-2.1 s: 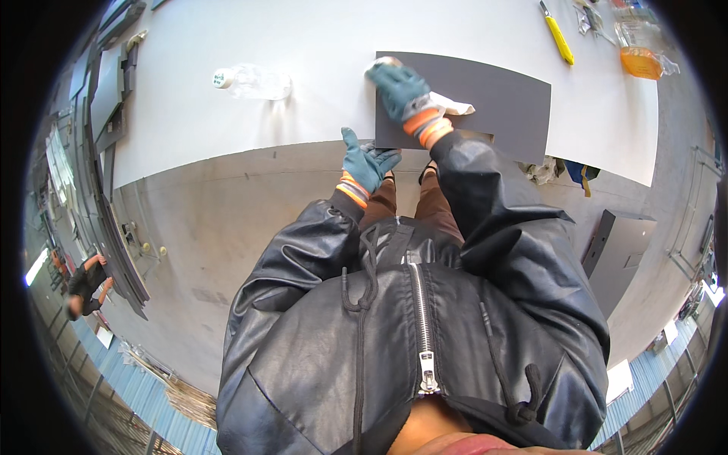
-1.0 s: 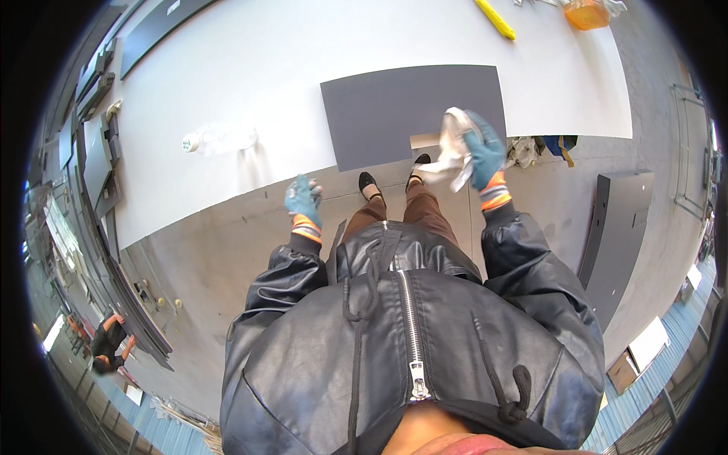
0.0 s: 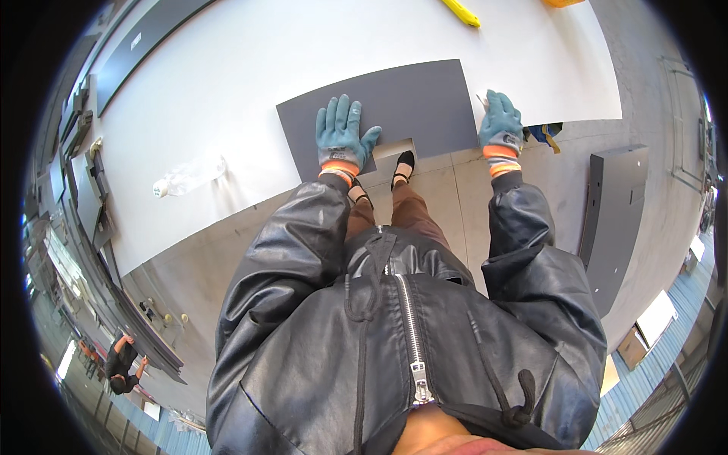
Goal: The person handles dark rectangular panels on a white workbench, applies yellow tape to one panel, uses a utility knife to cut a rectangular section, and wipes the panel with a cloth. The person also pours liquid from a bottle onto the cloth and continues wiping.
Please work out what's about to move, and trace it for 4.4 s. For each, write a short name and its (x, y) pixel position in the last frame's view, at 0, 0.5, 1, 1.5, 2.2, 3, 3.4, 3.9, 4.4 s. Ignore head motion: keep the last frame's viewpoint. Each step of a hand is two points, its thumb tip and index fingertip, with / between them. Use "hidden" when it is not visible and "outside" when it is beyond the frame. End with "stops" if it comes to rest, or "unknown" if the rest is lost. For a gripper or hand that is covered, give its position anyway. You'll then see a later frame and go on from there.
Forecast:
dark grey notched panel: (380, 114) (377, 119) (375, 123) (374, 120) (382, 117) (372, 131) (370, 124) stops
white wiping cloth: (482, 106) (476, 135) (434, 158) (447, 165) (510, 130) (432, 61) (430, 61) (341, 201) (436, 49)
left hand: (377, 129)/(358, 104) (380, 129)/(360, 103) (260, 164)/(218, 183) (324, 169)/(335, 145) (318, 152)/(315, 145) (303, 159)/(295, 166) (315, 192)/(328, 195) (297, 186)/(347, 183) (319, 183)/(348, 176)
right hand: (489, 111)/(487, 95) (483, 138)/(477, 126) (452, 134)/(430, 122) (457, 150)/(446, 134) (526, 118)/(529, 98) (435, 71)/(429, 53) (436, 70)/(430, 53) (353, 221)/(336, 215) (438, 46)/(436, 29)

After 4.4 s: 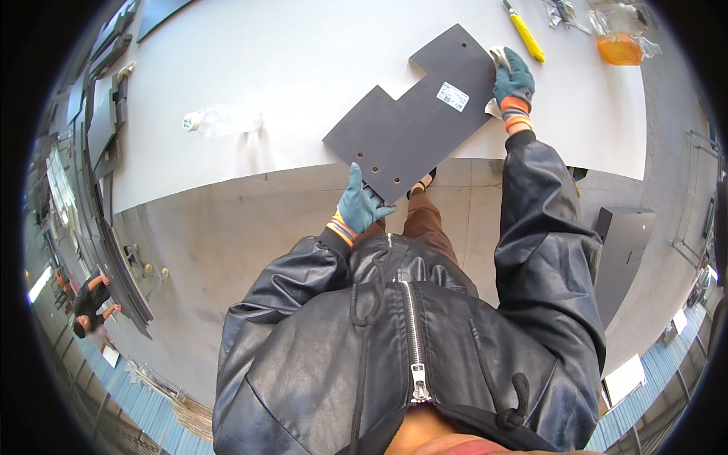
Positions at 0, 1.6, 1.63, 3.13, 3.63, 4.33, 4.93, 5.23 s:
dark grey notched panel: (419, 121) (417, 121) (418, 120) (418, 114) (418, 114) (409, 114) (413, 106) (411, 107)
white wiping cloth: (497, 68) (445, 61) (445, 60) (318, 175) (377, 180) (493, 64) (511, 180) (510, 86)
left hand: (353, 166)/(381, 168) (384, 180)/(387, 178) (384, 181)/(386, 178) (384, 179)/(386, 175) (338, 170)/(381, 166) (373, 163)/(374, 166) (369, 155)/(369, 159) (364, 154)/(365, 156)
right hand: (500, 65)/(501, 50) (421, 65)/(406, 55) (417, 67)/(404, 57) (335, 172)/(315, 158) (398, 195)/(377, 188) (452, 37)/(438, 22) (522, 166)/(519, 146) (516, 93)/(515, 77)

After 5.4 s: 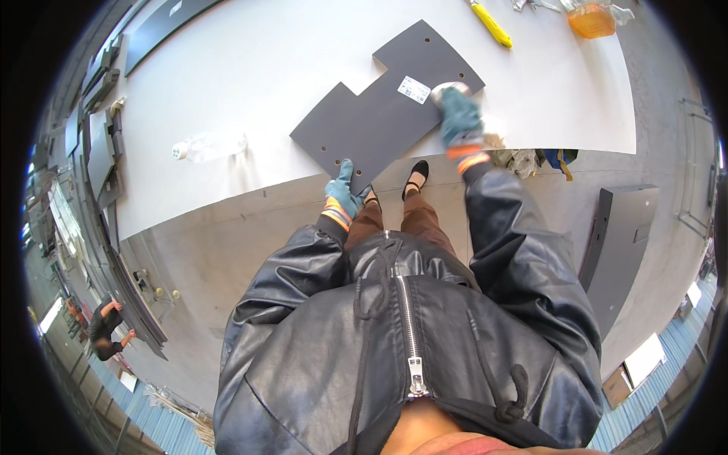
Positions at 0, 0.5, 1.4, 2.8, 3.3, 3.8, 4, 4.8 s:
white wiping cloth: (449, 94) (417, 107) (341, 211) (343, 194) (345, 158) (337, 145) (332, 131) (372, 134)
clear plastic bottle with white cap: (213, 147) (213, 147) (213, 147) (213, 147) (213, 147) (221, 133) (279, 174) (338, 206)
left hand: (345, 160)/(351, 164) (320, 162)/(357, 163) (316, 187)/(321, 180) (314, 215)/(280, 219) (248, 132)/(206, 149) (246, 134)/(233, 124) (292, 173)/(292, 152) (340, 190)/(357, 184)
right hand: (445, 111)/(436, 96) (423, 102)/(414, 82) (333, 185)/(317, 191) (348, 185)/(333, 177) (349, 157)/(339, 140) (339, 143)/(333, 126) (337, 133)/(329, 113) (384, 148)/(366, 126)

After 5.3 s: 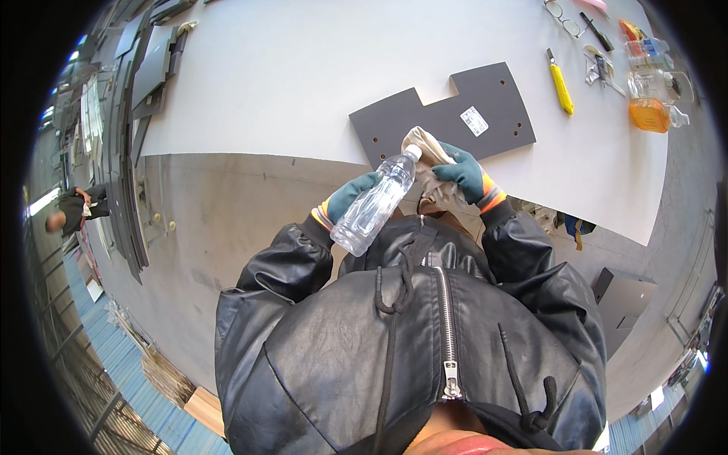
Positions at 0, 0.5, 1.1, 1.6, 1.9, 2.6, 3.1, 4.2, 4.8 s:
white wiping cloth: (430, 157) (432, 157) (499, 127) (494, 89) (479, 94) (449, 85) (517, 105) (482, 90) (486, 79)
clear plastic bottle with white cap: (375, 201) (383, 205) (320, 107) (317, 100) stops
left hand: (378, 186)/(396, 184) (385, 192)/(396, 195) (337, 108)/(308, 97) (336, 115)/(305, 118) (428, 128)/(407, 103) (429, 130)/(407, 105) (429, 131)/(407, 105) (424, 124)/(401, 100) (421, 127)/(402, 101)
right hand: (436, 169)/(424, 155) (438, 170)/(426, 151) (505, 132)/(500, 111) (488, 104)/(500, 82) (474, 113)/(480, 89) (464, 98)/(456, 77) (520, 122)/(521, 99) (490, 106)/(483, 88) (490, 96)/(486, 76)

